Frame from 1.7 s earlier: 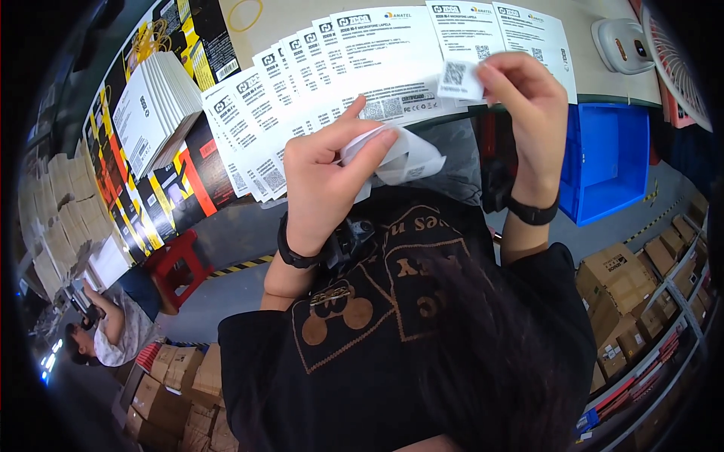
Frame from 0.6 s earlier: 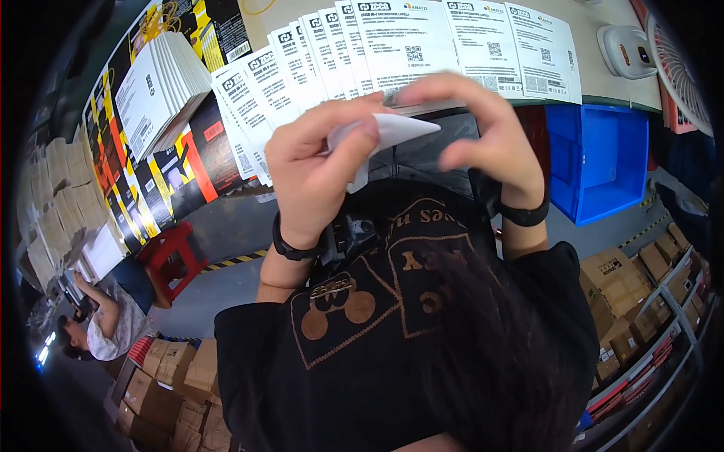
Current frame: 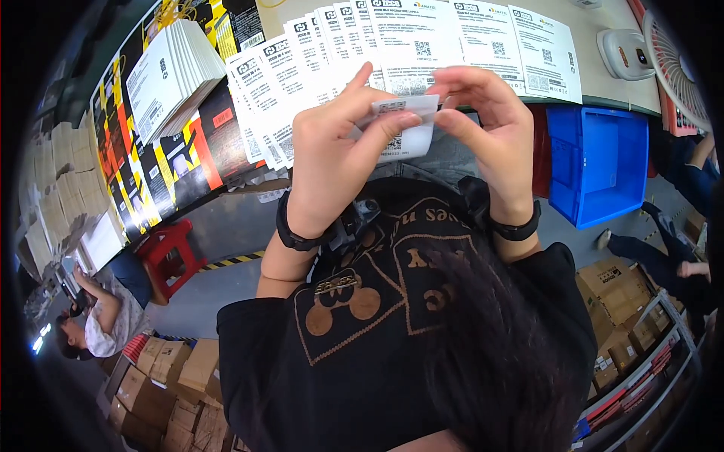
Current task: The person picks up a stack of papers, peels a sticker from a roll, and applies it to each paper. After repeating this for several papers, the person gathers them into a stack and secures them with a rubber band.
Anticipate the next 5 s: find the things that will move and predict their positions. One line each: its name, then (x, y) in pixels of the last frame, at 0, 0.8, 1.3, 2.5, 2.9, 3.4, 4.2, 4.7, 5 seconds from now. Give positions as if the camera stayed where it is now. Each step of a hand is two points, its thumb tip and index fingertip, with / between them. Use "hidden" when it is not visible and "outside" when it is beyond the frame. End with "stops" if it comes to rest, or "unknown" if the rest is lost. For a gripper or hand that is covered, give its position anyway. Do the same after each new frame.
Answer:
white sticker backing strip: (402, 124) (403, 120) (409, 155) (411, 151) (412, 160) (412, 159) (409, 159) (404, 164) (396, 138)
white printed card: (416, 43) (416, 43) (420, 49) (481, 41) stops
white printed card: hidden hidden hidden (392, 58) (397, 54) (440, 26) stops
white printed card: hidden hidden hidden hidden hidden (387, 58) (387, 58) (378, 59) (423, 16)
QR code sticker: (405, 106) (444, 27) hidden (442, 17) (426, 42) (441, 31) (396, 63) hidden hidden
QR code sticker: hidden (409, 104) hidden (407, 54) (407, 50) hidden hidden hidden hidden
left hand: (410, 124)/(406, 105) (409, 114)/(392, 117) (406, 146)/(381, 153) (404, 148)/(380, 155) (405, 156)/(381, 166) (406, 155)/(378, 163) (405, 154)/(374, 162) (394, 156)/(364, 165) (388, 141)/(367, 147)
right hand: (434, 112)/(433, 97) (438, 108)/(468, 43) (390, 73)/(438, 8) (414, 55)/(442, 20) (404, 60)/(424, 16) (448, 59)/(458, 30) (414, 55)/(432, 52) (406, 100)/(391, 61) (442, 111)/(434, 81)

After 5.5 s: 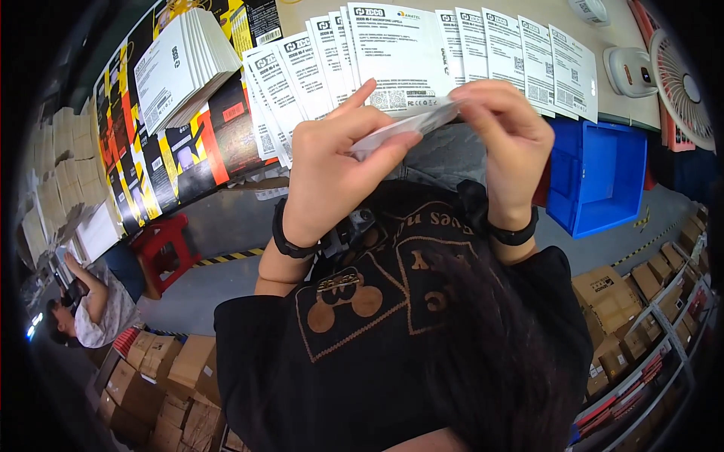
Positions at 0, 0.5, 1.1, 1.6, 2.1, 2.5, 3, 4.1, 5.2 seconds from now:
white sticker backing strip: (405, 128) (377, 121) (404, 138) (405, 159) (405, 159) (404, 165) (402, 166) hidden (379, 141)
white printed card: (396, 59) (396, 59) (396, 59) (396, 59) (396, 59) (389, 63) (447, 26) stops
QR code sticker: (436, 114) (430, 42) (459, 35) (470, 10) (452, 16) (422, 62) (445, 51) (393, 64) hidden
QR code sticker: hidden hidden (413, 128) (415, 62) (405, 66) (402, 62) hidden hidden hidden
left hand: (405, 137)/(398, 130) (369, 119)/(372, 92) (411, 134)/(397, 130) (411, 151)/(393, 154) (411, 152)/(391, 154) (405, 158)/(385, 161) (400, 160)/(381, 163) unknown
right hand: (450, 112)/(447, 105) (416, 142)/(437, 58) (433, 121)/(472, 47) (440, 60)/(475, 25) (422, 65)/(457, 25) (407, 70)/(421, 19) (447, 70)/(453, 50) (385, 72)/(431, 53) (427, 134)/(419, 117)

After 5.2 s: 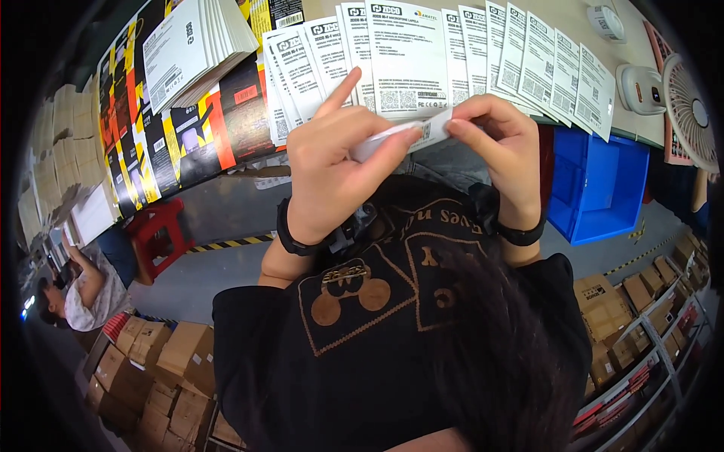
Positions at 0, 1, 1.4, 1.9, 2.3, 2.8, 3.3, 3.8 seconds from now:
white sticker backing strip: (402, 137) (410, 130) (421, 129) (403, 122) (396, 135) (397, 139) (396, 143) (388, 155)
QR code sticker: (430, 128) (481, 31) (485, 22) (577, 50) (464, 3) (460, 7) (461, 17) hidden
QR code sticker: hidden (431, 123) (434, 126) (468, 114) (430, 64) (422, 62) (414, 65) hidden
left hand: (411, 135)/(400, 133) (427, 133)/(413, 123) (443, 133)/(437, 94) (422, 140)/(417, 112) (414, 140)/(402, 130) (411, 142)/(398, 131) (413, 142)/(396, 137) (399, 150)/(388, 147)
right hand: (449, 134)/(442, 116) (457, 108)/(494, 46) (465, 106)/(509, 40) (489, 113)/(582, 60) (451, 56)/(478, 21) (442, 55)/(469, 21) (435, 63)/(453, 21) (406, 111)/(413, 49)

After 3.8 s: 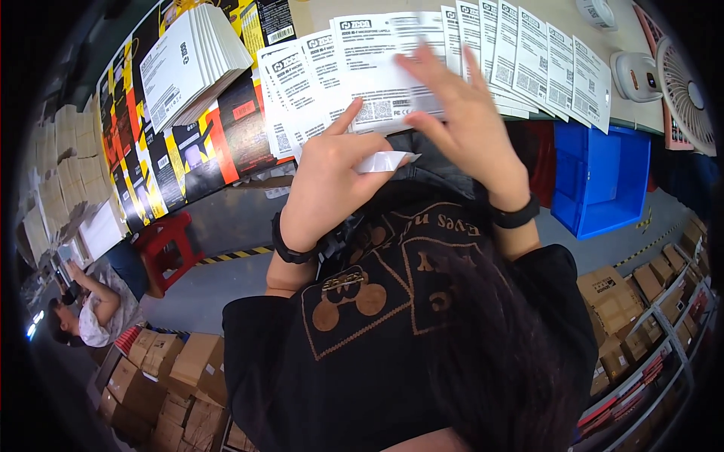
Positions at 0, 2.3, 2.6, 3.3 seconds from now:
white printed card: (391, 68) (444, 33) stops
white printed card: hidden (385, 71) (385, 71) (451, 67)
right hand: (402, 117)/(404, 55) (410, 72)/(426, 74) (406, 64)/(432, 63) (460, 91)/(458, 51)

